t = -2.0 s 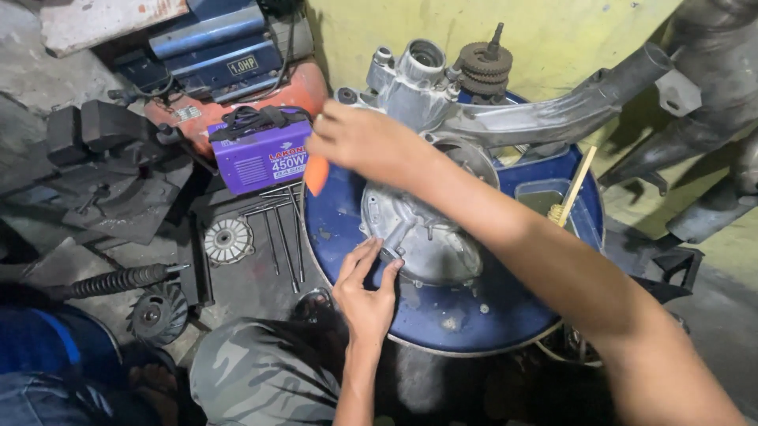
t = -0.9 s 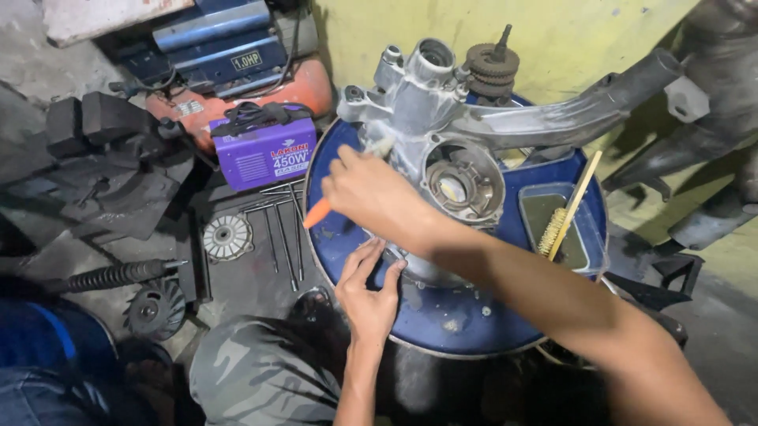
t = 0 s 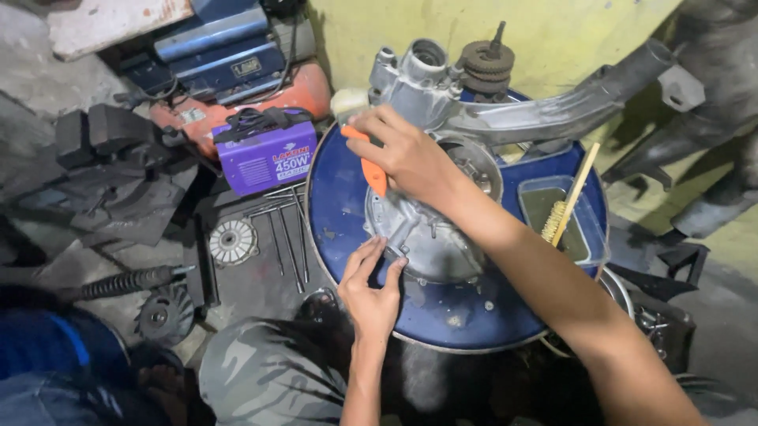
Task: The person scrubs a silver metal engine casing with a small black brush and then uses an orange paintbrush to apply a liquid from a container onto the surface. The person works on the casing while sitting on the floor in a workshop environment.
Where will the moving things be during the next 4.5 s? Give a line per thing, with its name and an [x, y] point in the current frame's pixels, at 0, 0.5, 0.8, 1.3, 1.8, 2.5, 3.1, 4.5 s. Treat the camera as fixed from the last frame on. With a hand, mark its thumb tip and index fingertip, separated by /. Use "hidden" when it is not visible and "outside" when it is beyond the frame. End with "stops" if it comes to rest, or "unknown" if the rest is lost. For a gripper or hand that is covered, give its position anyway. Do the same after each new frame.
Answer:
orange-handled paintbrush: [361, 142] [371, 138] [386, 173] [376, 204] [408, 119] [356, 199] [356, 217] [373, 224]
left hand: [404, 258]/[385, 240] [405, 258]/[385, 240] [406, 257]/[385, 239] [405, 258]/[385, 241] [406, 257]/[385, 239] [404, 258]/[374, 233] [405, 261]/[379, 246] [384, 252]/[380, 250]
right hand: [360, 148]/[353, 146] [367, 147]/[362, 140] [409, 201]/[391, 181] [378, 210]/[374, 208] [397, 137]/[400, 134] [361, 205]/[359, 211] [371, 229]/[356, 220] [376, 236]/[372, 223]

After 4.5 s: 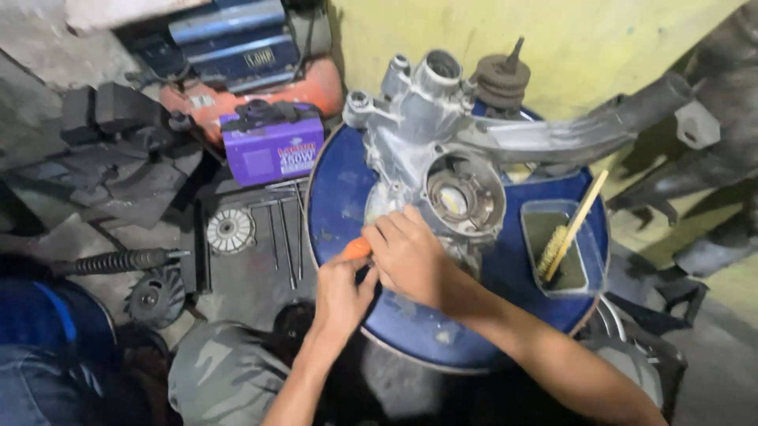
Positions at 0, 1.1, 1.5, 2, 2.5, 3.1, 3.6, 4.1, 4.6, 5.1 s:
orange-handled paintbrush: [372, 239] [390, 223] [371, 315] [363, 311] [371, 331] [371, 325] [371, 345] [378, 324] [400, 288] [419, 272]
left hand: [380, 268]/[377, 265] [375, 276]/[372, 265] [345, 262]/[353, 252] [341, 258]/[349, 251] [339, 260]/[347, 252] [340, 266]/[353, 254] [348, 264]/[354, 258] [344, 266]/[350, 257] [346, 265]/[351, 255] [360, 268]/[358, 258]
right hand: [373, 252]/[371, 238] [395, 228]/[384, 216] [373, 311]/[365, 312] [360, 321]/[361, 320] [369, 340]/[369, 343] [368, 328]/[372, 335] [368, 341]/[369, 347] [381, 322]/[375, 331] [398, 289]/[391, 283] [408, 273]/[410, 272]

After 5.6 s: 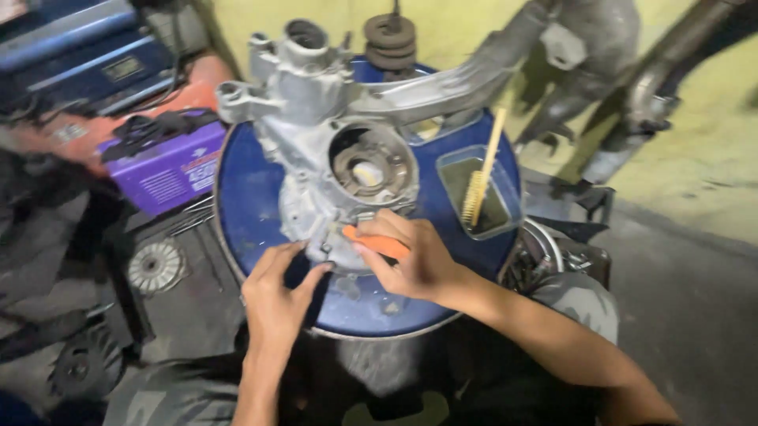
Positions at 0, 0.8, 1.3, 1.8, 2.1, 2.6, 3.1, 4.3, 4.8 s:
orange-handled paintbrush: [365, 239] [552, 123] [432, 178] [353, 259] [374, 262] [368, 264] [389, 262] [406, 259] [403, 253]
right hand: [356, 244]/[354, 234] [552, 112]/[548, 115] [432, 172]/[425, 164] [363, 260]/[343, 253] [381, 265]/[378, 270] [382, 277]/[357, 264] [397, 263]/[386, 262] [411, 253]/[401, 262] [397, 253]/[387, 257]

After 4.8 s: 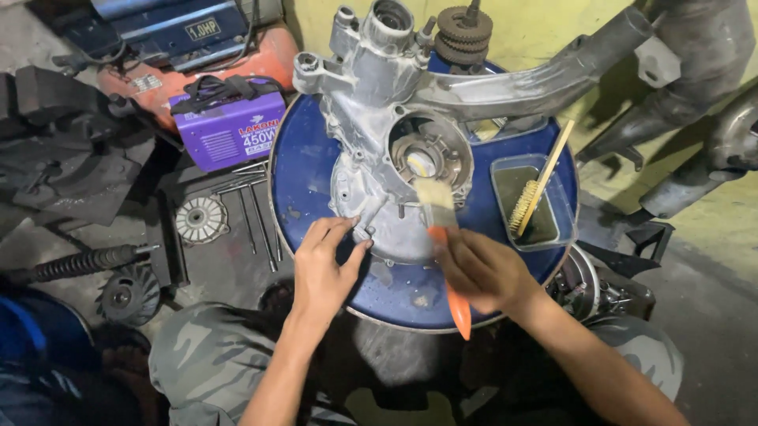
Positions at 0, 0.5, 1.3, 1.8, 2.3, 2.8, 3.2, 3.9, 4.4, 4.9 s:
orange-handled paintbrush: [447, 251] [387, 257] [374, 244] [327, 192] [364, 227] [397, 112] [397, 130] [408, 96] [388, 101] [387, 124]
right hand: [439, 249]/[430, 252] [384, 253]/[383, 254] [388, 240]/[384, 255] [334, 177]/[339, 182] [380, 224]/[384, 227] [393, 113]/[393, 104] [388, 143]/[386, 119] [395, 102]/[393, 91] [376, 104]/[380, 107] [377, 138]/[375, 124]

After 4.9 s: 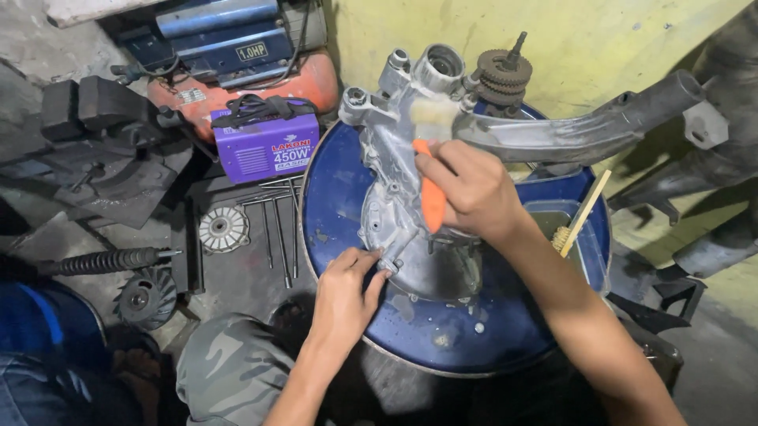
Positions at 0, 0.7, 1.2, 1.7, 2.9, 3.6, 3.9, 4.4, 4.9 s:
orange-handled paintbrush: [429, 163] [460, 126] [429, 154] [419, 172] [449, 161] [460, 167] [463, 171] [479, 163] [471, 160]
left hand: [387, 273]/[382, 257] [389, 274]/[383, 257] [388, 275]/[384, 258] [389, 271]/[381, 251] [388, 270]/[382, 247] [410, 207]/[409, 165] [419, 214]/[418, 173] [411, 205]/[410, 161] [410, 200]/[412, 168]
right hand: [419, 176]/[416, 161] [455, 174]/[452, 139] [426, 161]/[421, 159] [442, 187]/[410, 187] [458, 173]/[449, 174] [461, 182]/[453, 179] [457, 188]/[454, 185] [472, 186]/[466, 178] [469, 176]/[465, 171]

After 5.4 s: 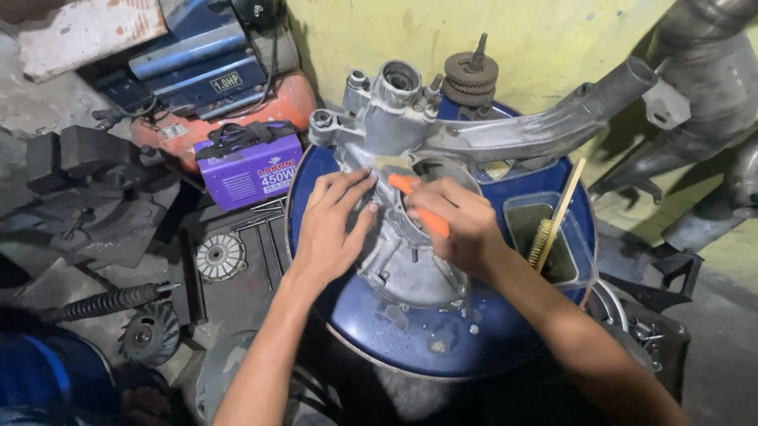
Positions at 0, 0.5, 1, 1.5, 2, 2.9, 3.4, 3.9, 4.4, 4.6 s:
orange-handled paintbrush: [409, 191] [427, 175] [414, 155] [391, 191] [421, 156] [389, 179] [418, 153] [391, 178] [398, 174] [387, 191]
left hand: [373, 205]/[377, 184] [375, 207]/[376, 183] [373, 211]/[372, 186] [373, 216]/[372, 188] [372, 217]/[373, 187] stops
right hand: [408, 204]/[402, 207] [419, 197]/[413, 188] [416, 160]/[412, 160] [388, 224]/[372, 205] [408, 182]/[408, 164] [393, 220]/[372, 199] [419, 164]/[416, 154] [394, 184]/[386, 182] [410, 215]/[380, 196] [406, 208]/[374, 199]

